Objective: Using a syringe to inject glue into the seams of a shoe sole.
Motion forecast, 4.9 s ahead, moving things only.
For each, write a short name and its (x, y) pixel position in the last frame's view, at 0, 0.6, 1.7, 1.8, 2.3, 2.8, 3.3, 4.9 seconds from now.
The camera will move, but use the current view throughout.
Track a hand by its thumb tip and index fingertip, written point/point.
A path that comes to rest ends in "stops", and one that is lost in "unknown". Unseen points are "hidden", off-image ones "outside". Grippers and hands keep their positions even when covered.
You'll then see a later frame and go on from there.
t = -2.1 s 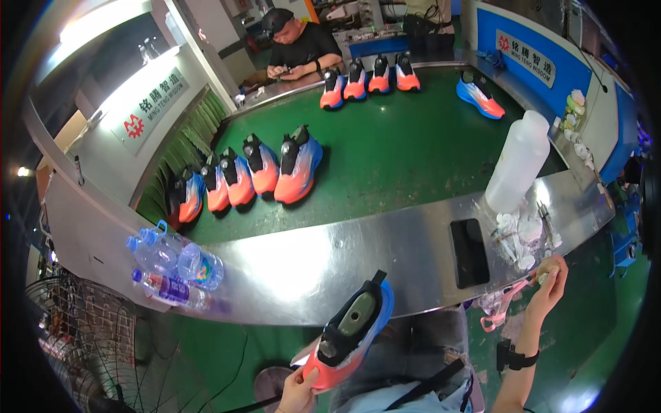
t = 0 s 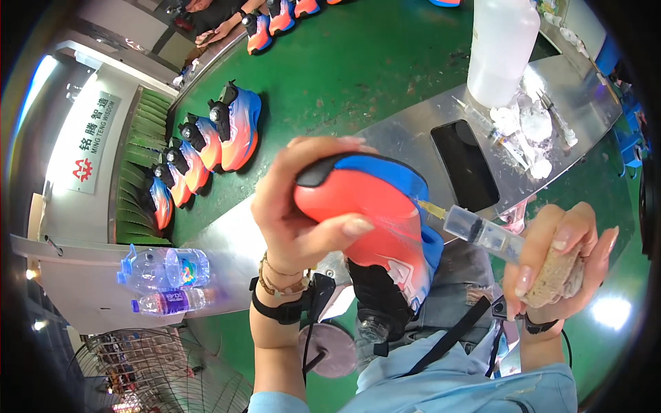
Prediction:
coral and blue sneaker: (377, 232) (352, 211) (331, 225) (335, 221) (349, 238) (374, 245) (385, 223) (431, 175)
glue syringe with yellow tip: (483, 233) (442, 238) (456, 255) (454, 237) (437, 230) (439, 250) (487, 276) (511, 259)
tan sponge block with white cloth wad: (553, 277) (490, 263) (490, 287) (482, 270) (462, 255) (468, 276) (516, 318) (519, 314)
left hand: (379, 226)/(340, 139) (284, 141)/(286, 114) (261, 146)/(275, 145) (262, 161)/(277, 159) (303, 299)/(309, 292) (380, 327)/(384, 296) (426, 287)/(444, 248) (456, 184)/(471, 179)
right hand: (620, 233)/(565, 257) (537, 225)/(465, 253) (516, 266)/(470, 280) (509, 254)/(465, 259) (490, 236)/(454, 222) (498, 248)/(457, 240) (549, 301)/(514, 283) (519, 333)/(512, 314)

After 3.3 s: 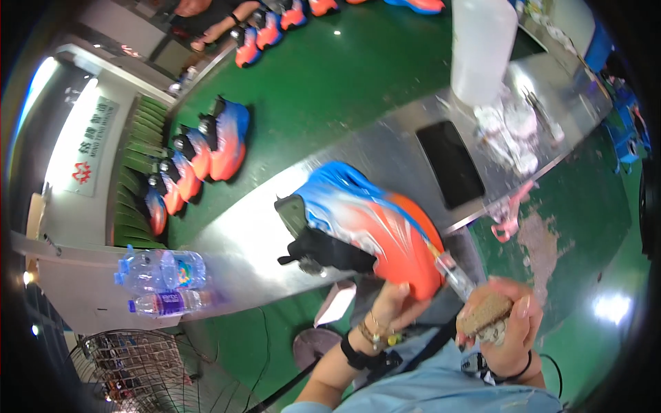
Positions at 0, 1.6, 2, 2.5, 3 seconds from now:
coral and blue sneaker: (362, 227) (399, 178) (403, 177) (390, 176) (385, 199)
glue syringe with yellow tip: (455, 275) (479, 258) (483, 252) (527, 206) (492, 168)
tan sponge block with white cloth wad: (487, 317) (490, 313) (493, 307) (528, 266) (499, 215)
left hand: (401, 288)/(422, 251) (423, 187)/(442, 181) (428, 188)/(444, 181) (408, 190)/(432, 179) (398, 230)/(428, 215)
right hand: (523, 299)/(484, 281) (491, 333)/(481, 312) (509, 328)/(480, 299) (507, 312)/(535, 236) (450, 241)/(515, 173)

